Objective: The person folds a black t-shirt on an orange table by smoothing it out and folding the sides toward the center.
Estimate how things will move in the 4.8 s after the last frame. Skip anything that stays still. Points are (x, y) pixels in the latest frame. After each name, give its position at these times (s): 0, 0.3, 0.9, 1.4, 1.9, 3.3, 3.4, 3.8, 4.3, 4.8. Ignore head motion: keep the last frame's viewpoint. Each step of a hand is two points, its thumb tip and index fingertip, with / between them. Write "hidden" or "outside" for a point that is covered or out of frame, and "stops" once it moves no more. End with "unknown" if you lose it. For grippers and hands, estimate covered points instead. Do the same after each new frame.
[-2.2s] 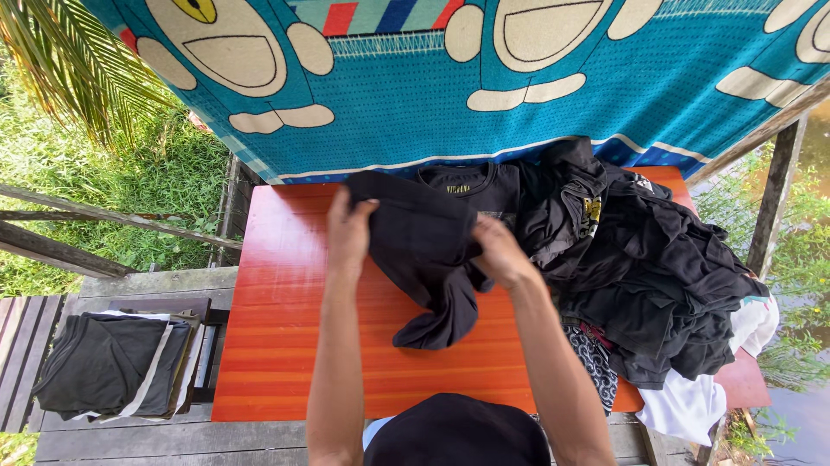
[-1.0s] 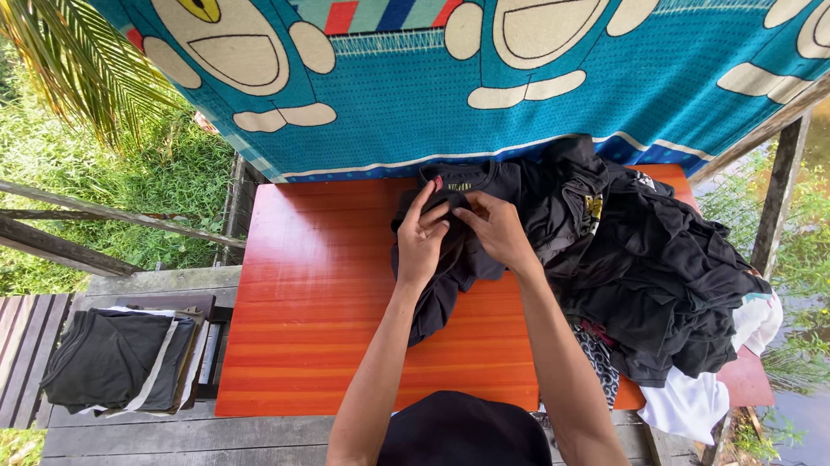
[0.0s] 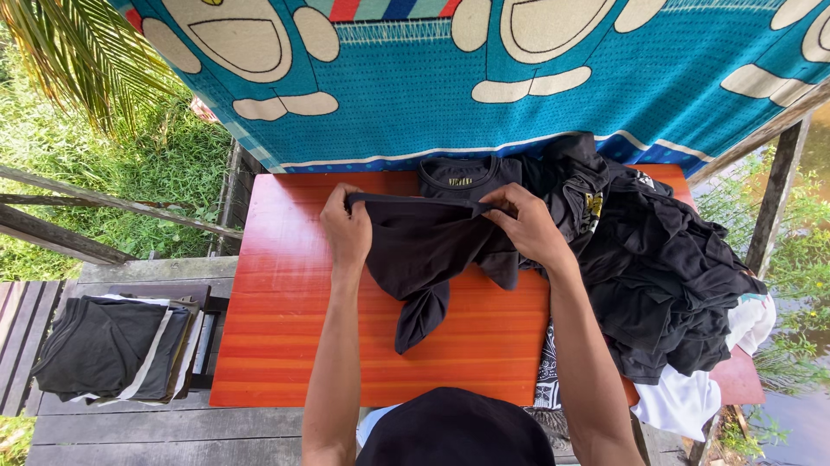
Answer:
black t-shirt with a pink tag: (423, 242) (401, 227) (436, 229) (447, 250) (446, 260) (461, 233) (459, 230) (462, 248) (482, 225) (478, 230)
left hand: (358, 200)/(362, 197) (361, 177)/(356, 168) (381, 194)/(368, 204) (394, 217)/(395, 224) (441, 206)/(440, 207) (369, 227)/(364, 220) (359, 212)/(356, 204) (453, 194)/(460, 182) (449, 214)/(449, 210) (434, 196)/(437, 203)
right hand: (486, 211)/(483, 203) (499, 186)/(495, 176) (516, 177)/(508, 167) (518, 190)/(515, 176) (445, 205)/(446, 197) (525, 169)/(527, 161) (529, 168)/(534, 163) (443, 222)/(449, 190) (475, 184)/(479, 179) (508, 173)/(511, 164)

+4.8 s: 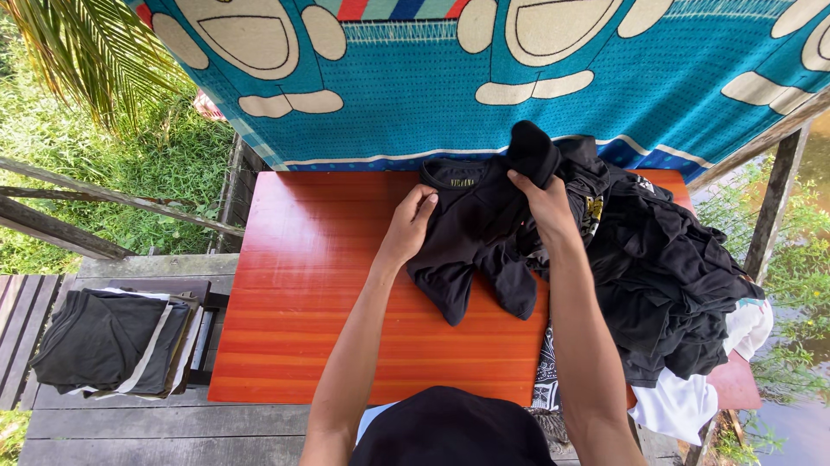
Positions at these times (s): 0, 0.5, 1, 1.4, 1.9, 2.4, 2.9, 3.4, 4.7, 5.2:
black t-shirt with a pink tag: (477, 230) (458, 256) (456, 256) (457, 255) (455, 258) (471, 242) (459, 216) (459, 225) (455, 246) (462, 226)
left hand: (434, 196)/(437, 204) (442, 200)/(448, 203) (444, 212)/(440, 203) (448, 203)/(443, 202) (452, 222)/(447, 210) (438, 235)/(434, 215) (388, 175)/(390, 172) (435, 259)/(432, 252) (466, 226)/(461, 197) (399, 223)/(404, 222)
right hand: (507, 174)/(510, 166) (459, 219)/(455, 200) (455, 210)/(457, 203) (456, 208)/(462, 199) (460, 196)/(466, 189) (479, 191)/(484, 181) (520, 165)/(526, 162) (511, 175)/(516, 171) (492, 174)/(499, 174) (553, 150)/(560, 153)

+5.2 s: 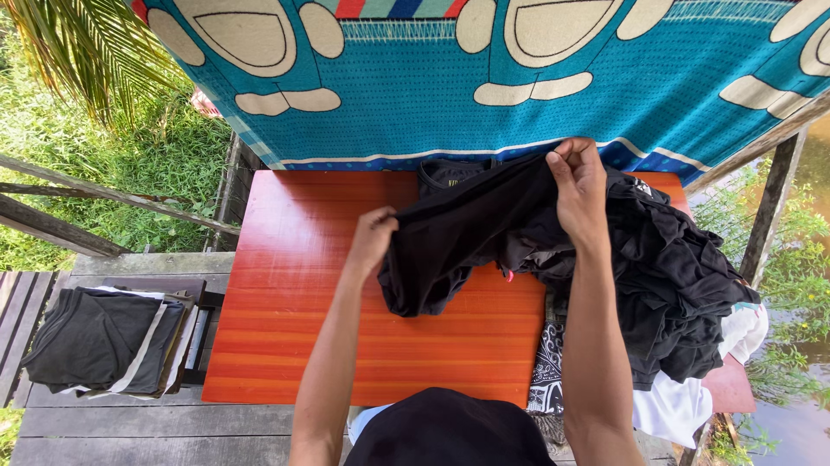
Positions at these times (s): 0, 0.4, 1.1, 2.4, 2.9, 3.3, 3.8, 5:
black t-shirt with a pink tag: (460, 227) (448, 217) (464, 234) (459, 228) (467, 232) (472, 239) (462, 225) (440, 238)
left hand: (397, 223)/(402, 222) (373, 196)/(379, 191) (392, 224)/(389, 220) (401, 211)/(360, 196) (372, 203)/(381, 196) (379, 238)/(368, 214) (372, 232)/(331, 176) (334, 163)/(327, 163)
right hand: (552, 152)/(560, 155) (554, 154)/(559, 157) (520, 172)/(523, 174) (524, 180)/(528, 179) (553, 174)/(557, 172) (571, 169)/(576, 173) (570, 167)/(573, 171) (522, 201)/(526, 188)

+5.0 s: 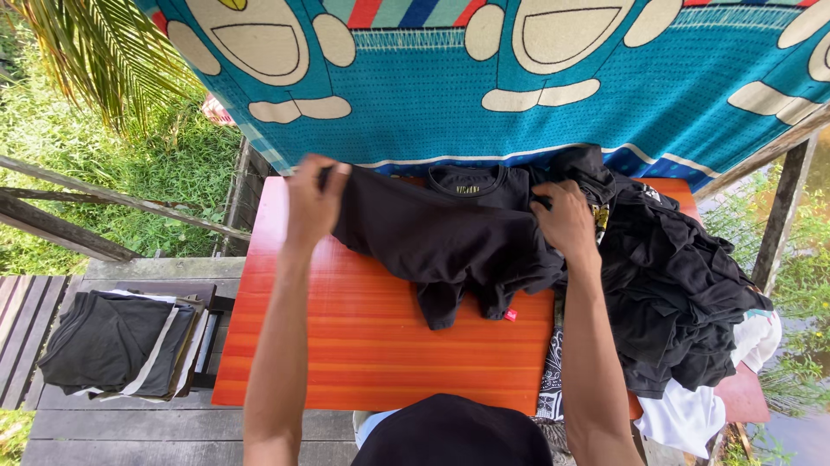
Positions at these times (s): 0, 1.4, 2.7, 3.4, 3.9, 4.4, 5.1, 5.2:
black t-shirt with a pink tag: (447, 239) (450, 254) (470, 232) (469, 245) (485, 238) (487, 230) (475, 232) (476, 232)
left hand: (345, 165)/(338, 166) (444, 212)/(441, 208) (374, 267)/(358, 262) (404, 246)/(392, 246) (378, 269)/(383, 274) (350, 248)/(359, 243) (340, 217)/(339, 216) (332, 210)/(332, 210)
right hand: (529, 204)/(534, 191) (454, 208)/(456, 200) (547, 154)/(553, 157) (519, 168)/(521, 168) (586, 158)/(589, 153) (620, 143)/(619, 146) (633, 175)/(629, 174) (630, 179)/(627, 178)

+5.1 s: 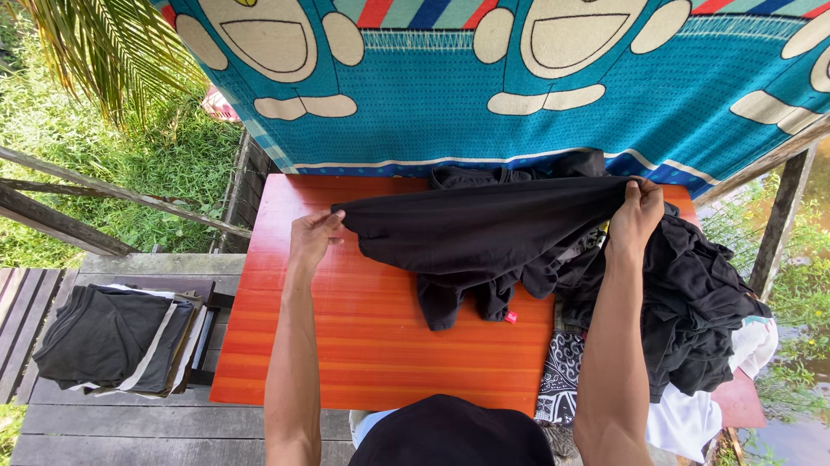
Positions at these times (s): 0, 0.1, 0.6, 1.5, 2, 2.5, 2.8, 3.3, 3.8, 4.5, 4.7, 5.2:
black t-shirt with a pink tag: (477, 233) (478, 233) (472, 258) (474, 253) (490, 246) (486, 253) (482, 251) (489, 244) (495, 229) (484, 248) (479, 245) (474, 258)
left hand: (343, 215)/(342, 214) (335, 208)/(334, 209) (415, 195)/(410, 194) (438, 244)/(434, 229) (428, 258)/(430, 254) (474, 212)/(467, 200) (478, 197)/(475, 191) (450, 225)/(450, 209) (371, 236)/(374, 225) (349, 238)/(343, 228) (339, 223)/(340, 215) (337, 228)/(334, 235)
right hand: (634, 181)/(630, 180) (632, 184)/(629, 183) (536, 192)/(545, 176) (485, 187)/(488, 190) (533, 168)/(539, 170) (499, 182)/(501, 182) (488, 192)/(489, 184) (511, 186)/(512, 177) (613, 157)/(614, 157) (599, 175)/(597, 182) (598, 180)/(603, 194) (590, 206)/(587, 207)

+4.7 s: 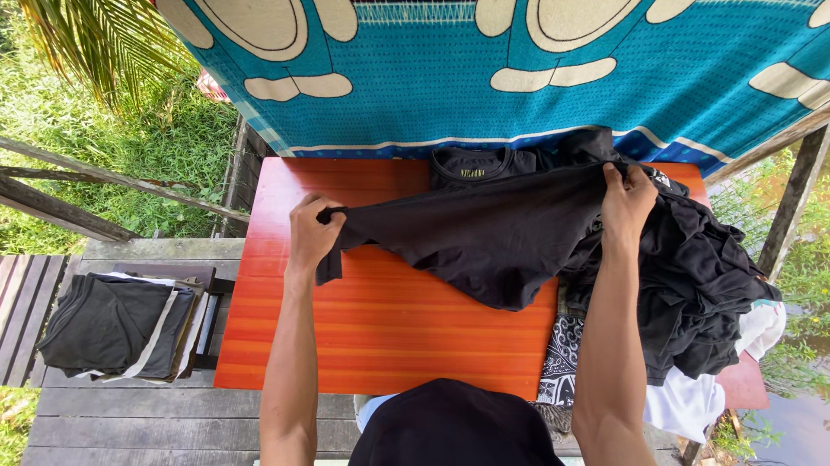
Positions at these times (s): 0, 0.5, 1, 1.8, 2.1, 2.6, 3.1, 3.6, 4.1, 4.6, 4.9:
black t-shirt with a pink tag: (482, 236) (477, 248) (460, 122) (423, 223) (426, 210) (417, 208) (406, 242) (397, 248) (399, 269) (381, 254) (387, 248)
left hand: (338, 214)/(339, 207) (336, 219)/(334, 226) (246, 117)/(229, 102) (332, 279)/(325, 276) (322, 242)/(303, 216) (302, 246)/(282, 228) (311, 296)/(304, 287) (306, 299)/(298, 295) (315, 320)/(304, 316) (296, 282)/(279, 268) (297, 313)/(286, 306)
right hand: (606, 165)/(611, 180) (598, 193)/(594, 194) (786, 136)/(780, 95) (543, 237)/(544, 247) (561, 210)/(553, 206) (601, 226)/(592, 219) (555, 270)/(551, 266) (536, 268)/(536, 272) (530, 302)/(535, 301) (474, 273)/(481, 260) (444, 276)/(445, 267)

